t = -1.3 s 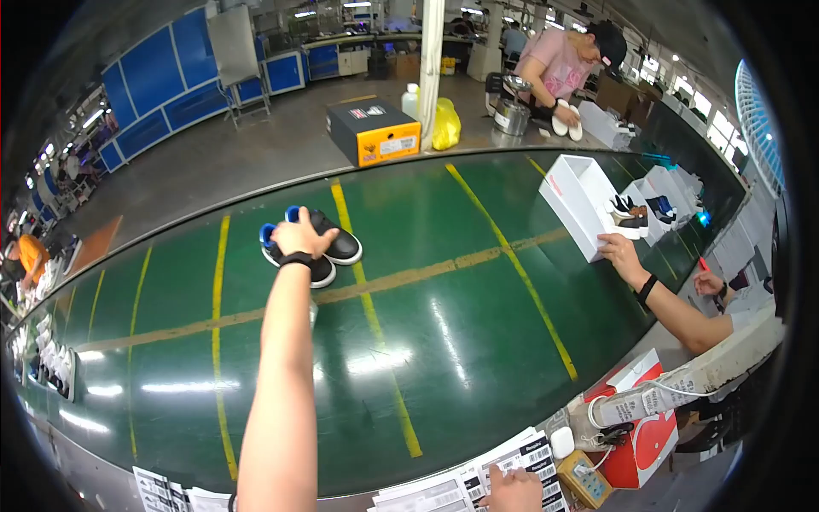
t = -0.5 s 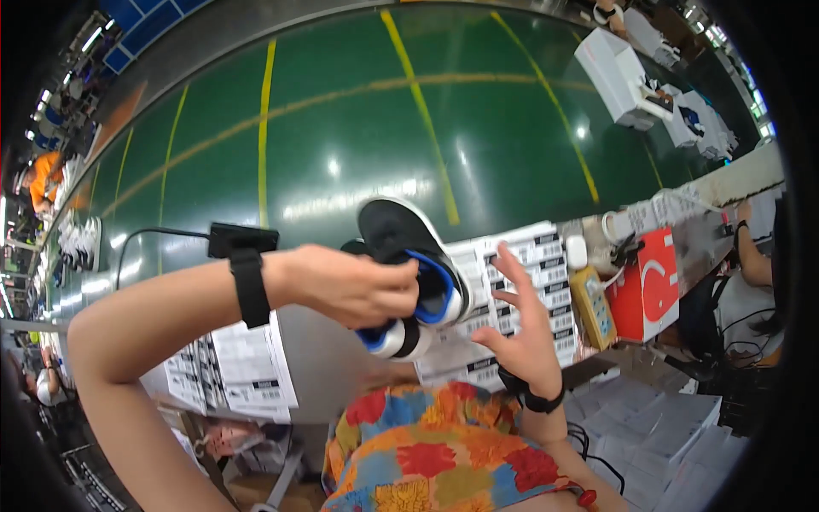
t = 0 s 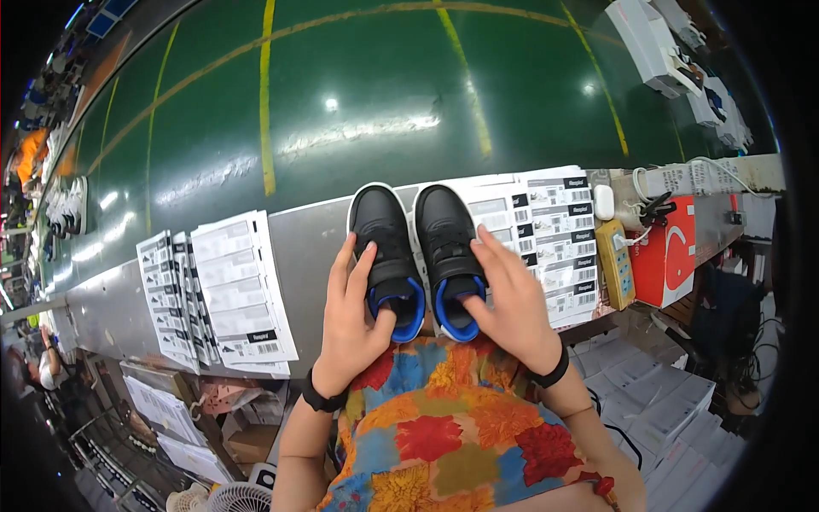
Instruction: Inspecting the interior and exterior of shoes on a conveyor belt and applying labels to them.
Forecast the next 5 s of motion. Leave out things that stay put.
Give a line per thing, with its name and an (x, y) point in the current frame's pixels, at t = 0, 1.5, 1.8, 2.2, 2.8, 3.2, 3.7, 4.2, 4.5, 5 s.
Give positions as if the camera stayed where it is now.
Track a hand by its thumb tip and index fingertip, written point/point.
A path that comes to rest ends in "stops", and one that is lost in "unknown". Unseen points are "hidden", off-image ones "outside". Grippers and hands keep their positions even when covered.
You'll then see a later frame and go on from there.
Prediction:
pair of black sneakers with blue lining: (417, 260) (414, 261) (423, 268) (427, 296) (404, 257) (362, 109) (401, 89) stops
mostly used label sheets: (243, 288) (243, 288) (243, 288) (243, 288) (243, 288) (243, 288) (243, 288) (226, 289) (206, 293) (203, 307)
left hand: (385, 302)/(376, 244) (387, 295)/(373, 261) (379, 310)/(352, 246) (373, 333)/(338, 250) (358, 276)/(349, 233) (275, 124)/(271, 96) (284, 293)/(238, 260) (230, 299)/(236, 290) (214, 307)/(217, 292) (210, 317)/(221, 306)
right hand: (466, 296)/(478, 244) (464, 284)/(470, 243) (478, 298)/(477, 235) (503, 321)/(486, 246) (486, 323)/(476, 275) (400, 111)/(399, 96) (332, 253)/(327, 242) (265, 274)/(274, 270) (220, 305)/(222, 288) (226, 316)/(232, 302)

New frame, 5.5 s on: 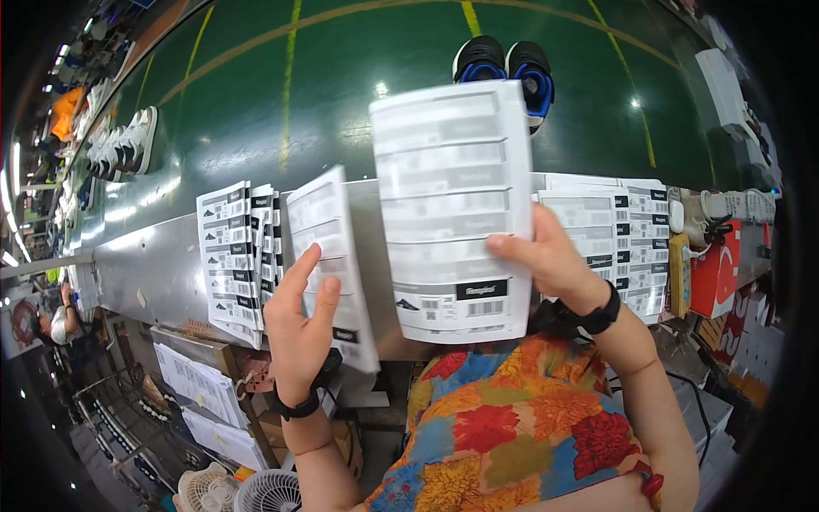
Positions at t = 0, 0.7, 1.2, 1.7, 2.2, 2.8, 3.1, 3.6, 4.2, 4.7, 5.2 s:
nearly empty label sheet: (450, 211) (437, 116) (460, 119) (302, 168) (390, 187) (686, 180) (748, 372) (649, 313) hidden hidden hidden
full sheet of shoe labels: hidden (478, 34) (515, 53) (311, 108) (355, 252) (474, 177) (303, 224) (319, 239) (411, 308) stops
mostly used label sheets: (330, 262) (352, 257) (352, 257) (352, 257) (352, 257) (352, 257) hidden hidden hidden hidden hidden
barcode shoe label: (450, 303) (566, 214) (596, 218) (653, 90) (704, 121) stops
left hand: (327, 281)/(313, 252) (490, 236)/(481, 219) (490, 231)/(485, 218) (312, 234)/(311, 231) (389, 229)/(455, 216) (409, 235)/(421, 222) (256, 240)/(263, 228) (286, 234)/(272, 213) unknown
right hand: (491, 243)/(471, 215) (500, 297)/(519, 280) (575, 260)/(588, 256) (639, 96)/(643, 106) (511, 231)/(499, 123) (699, 231)/(696, 209) (734, 377)/(740, 384) (636, 315)/(645, 307) (658, 299)/(657, 293) (707, 353)/(709, 345) (647, 249)/(650, 232)

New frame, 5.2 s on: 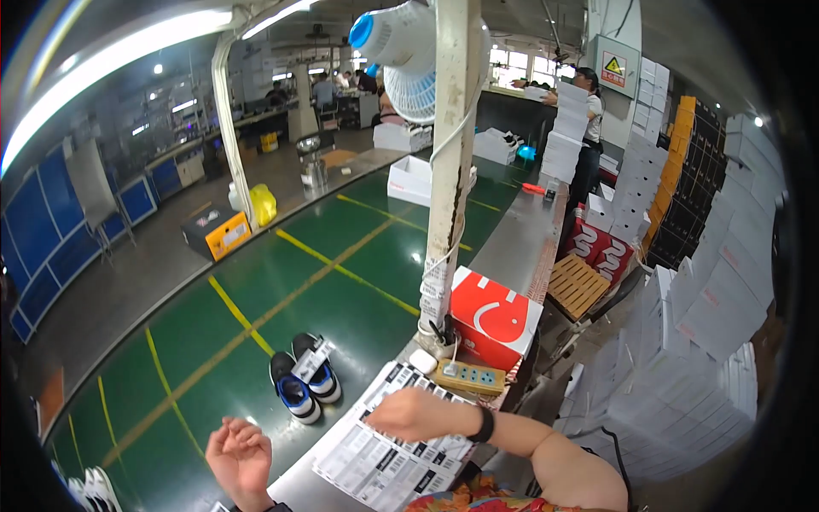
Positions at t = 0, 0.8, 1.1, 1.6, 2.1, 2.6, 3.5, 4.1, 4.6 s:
pair of black sneakers with blue lining: (305, 378) (305, 378) (305, 378) (305, 378) (305, 378) (305, 378) (305, 378) (318, 359) (322, 357)
barcode shoe label: (312, 360) (312, 360) (312, 360) (312, 360) (312, 360) (312, 360) (312, 360) (312, 360) (324, 335)
left hand: (218, 428)/(221, 423) (236, 442)/(239, 441) (230, 442)/(232, 436) (224, 449)/(228, 443) (225, 453)/(231, 454) (218, 458)/(225, 453) (218, 465)/(220, 460) (222, 463)/(223, 458) (222, 460)/(227, 455)
right hand: (380, 432)/(372, 423) (339, 488)/(326, 470) (341, 497)/(325, 485) (319, 499)/(318, 492) (322, 468)/(318, 466) (317, 471)/(314, 469) unknown

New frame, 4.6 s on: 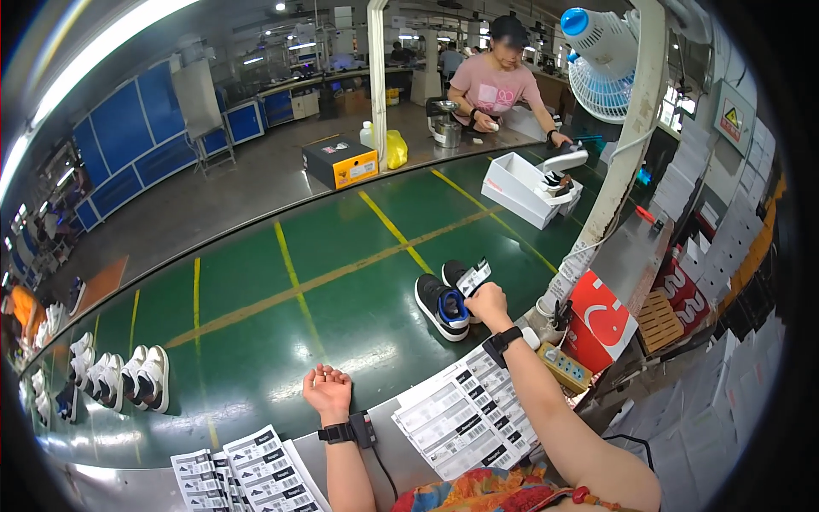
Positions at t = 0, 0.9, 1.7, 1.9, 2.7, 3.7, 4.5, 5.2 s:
pair of black sneakers with blue lining: (449, 301) (399, 308) (428, 295) stops
barcode shoe label: (473, 278) (421, 285) (448, 271) stops
right hand: (468, 298)/(479, 301) (412, 322)/(428, 319) (421, 425)/(418, 422) (420, 424)/(416, 420) (424, 425)/(417, 417) (425, 426)/(418, 416) (431, 424)/(423, 418) (427, 437)/(424, 414)

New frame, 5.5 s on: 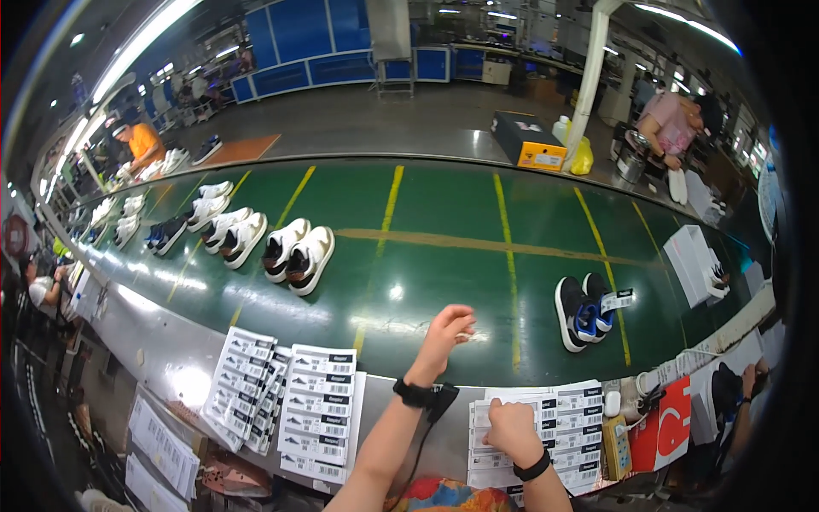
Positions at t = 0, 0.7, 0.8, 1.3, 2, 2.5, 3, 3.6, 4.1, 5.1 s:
pair of white sneakers with leopard heels: (298, 255) (298, 255) (290, 259) (329, 294) (468, 420) (472, 417) (477, 413) (463, 428) (469, 448) (498, 384)
left hand: (462, 313)/(466, 310) (307, 276)/(299, 259) (314, 282)/(305, 262) (353, 298)/(350, 299) (426, 457)/(412, 418) (441, 448)/(448, 428) (459, 384)/(453, 381) (443, 450)/(445, 434) (420, 467)/(423, 430) (437, 379)/(450, 366)
right hand: (483, 438)/(497, 416) (522, 416)/(532, 396) (528, 417)/(539, 398) (519, 450)/(530, 418) (486, 458)/(502, 420) (482, 456)/(486, 439) (489, 379)/(486, 381) (482, 450)/(490, 429) (512, 460)/(526, 427) (547, 403)/(547, 375)

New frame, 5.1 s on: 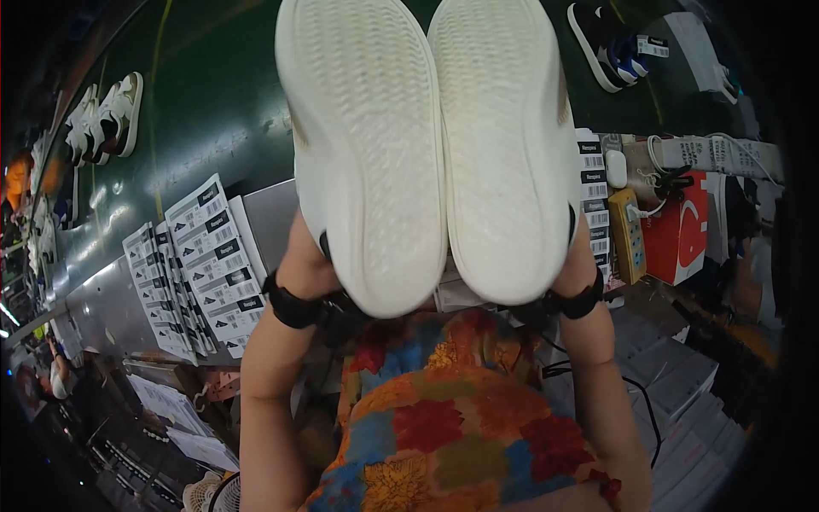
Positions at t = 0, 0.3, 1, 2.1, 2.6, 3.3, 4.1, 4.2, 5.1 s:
pair of white sneakers with leopard heels: (435, 147) (420, 55) (485, 54) stops
partly used label sheet: (499, 195) (499, 195) (490, 221) (473, 142) (511, 190) (456, 224) (472, 230) (451, 227) (462, 225)
barcode shoe label: hidden (483, 255) hidden (506, 190) (535, 246) (457, 267) (543, 51) stops
left hand: (334, 165)/(352, 135) (382, 82)/(368, 50) (455, 294)/(434, 288) (475, 309)/(472, 291) (470, 308)/(480, 282) (381, 274)/(440, 233) (254, 114)/(218, 72) (191, 91)/(158, 72) (135, 91)/(132, 104)
right hand: (539, 176)/(526, 122) (504, 111)/(502, 89) (496, 240)/(495, 232) (479, 278)/(490, 251) (593, 241)/(587, 240) (452, 312)/(487, 256) (474, 223)/(479, 174) (460, 251)/(461, 206) (417, 230)/(436, 196)

